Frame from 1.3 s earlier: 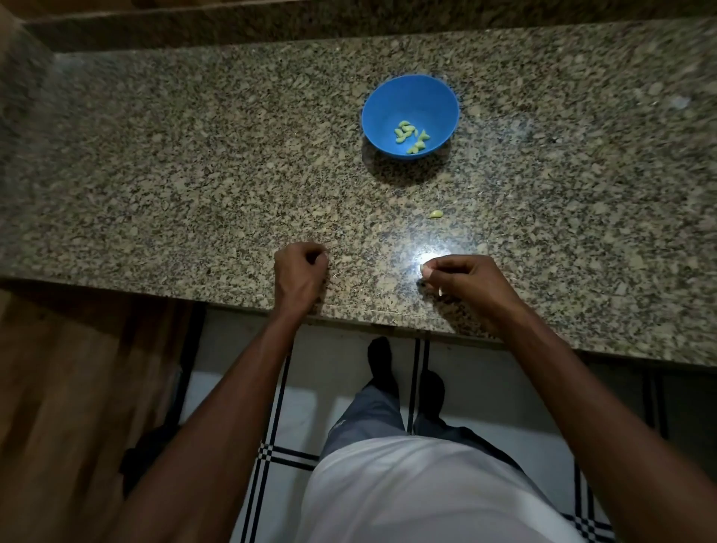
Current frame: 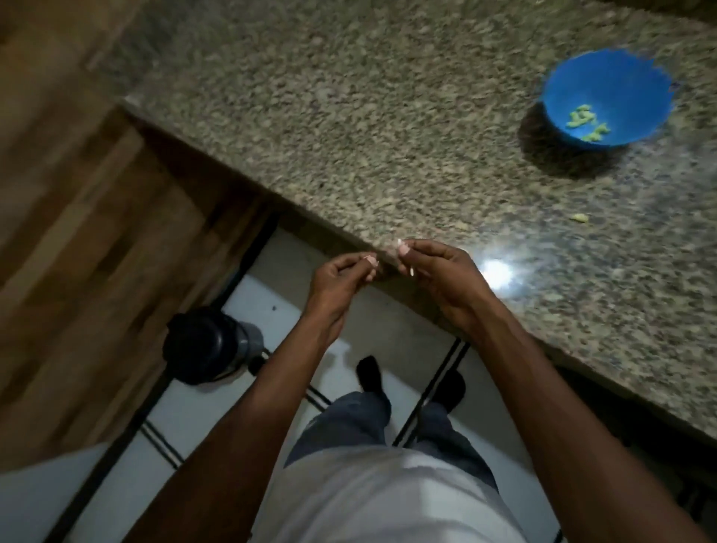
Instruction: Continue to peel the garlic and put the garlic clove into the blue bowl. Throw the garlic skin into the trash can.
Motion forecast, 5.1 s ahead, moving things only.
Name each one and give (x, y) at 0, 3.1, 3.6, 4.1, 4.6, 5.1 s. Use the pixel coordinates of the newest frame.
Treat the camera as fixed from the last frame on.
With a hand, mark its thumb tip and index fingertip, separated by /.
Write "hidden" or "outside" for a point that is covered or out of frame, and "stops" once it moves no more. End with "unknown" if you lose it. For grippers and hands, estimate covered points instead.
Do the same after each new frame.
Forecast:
left hand: (372, 265)/(375, 260) (187, 358)/(197, 357) (172, 357)/(181, 350) (176, 350)/(182, 350) (156, 302)/(159, 296) (334, 242)/(337, 236)
right hand: (399, 250)/(395, 252) (178, 343)/(184, 345) (182, 351)/(189, 342) (182, 337)/(190, 327) (188, 302)/(204, 285) (397, 298)/(426, 281)

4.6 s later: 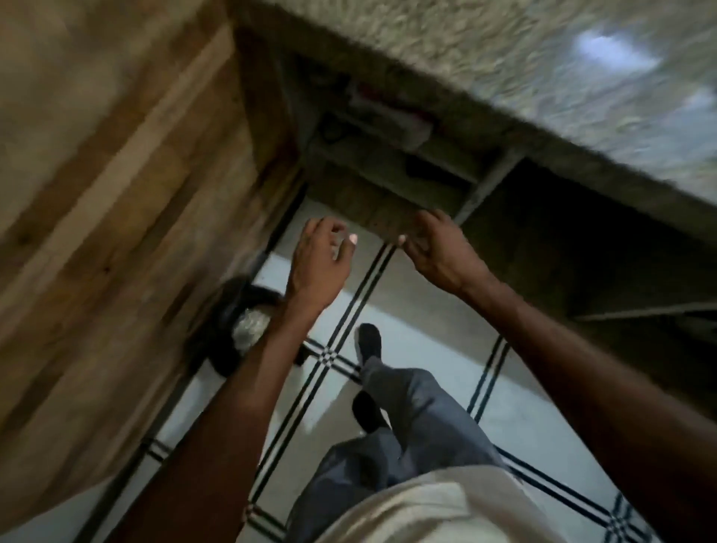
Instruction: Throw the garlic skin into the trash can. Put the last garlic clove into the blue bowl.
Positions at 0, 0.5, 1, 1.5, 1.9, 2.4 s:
left hand: (353, 238)/(348, 232) outside outside outside outside outside
right hand: (402, 237)/(409, 218) outside outside outside outside outside

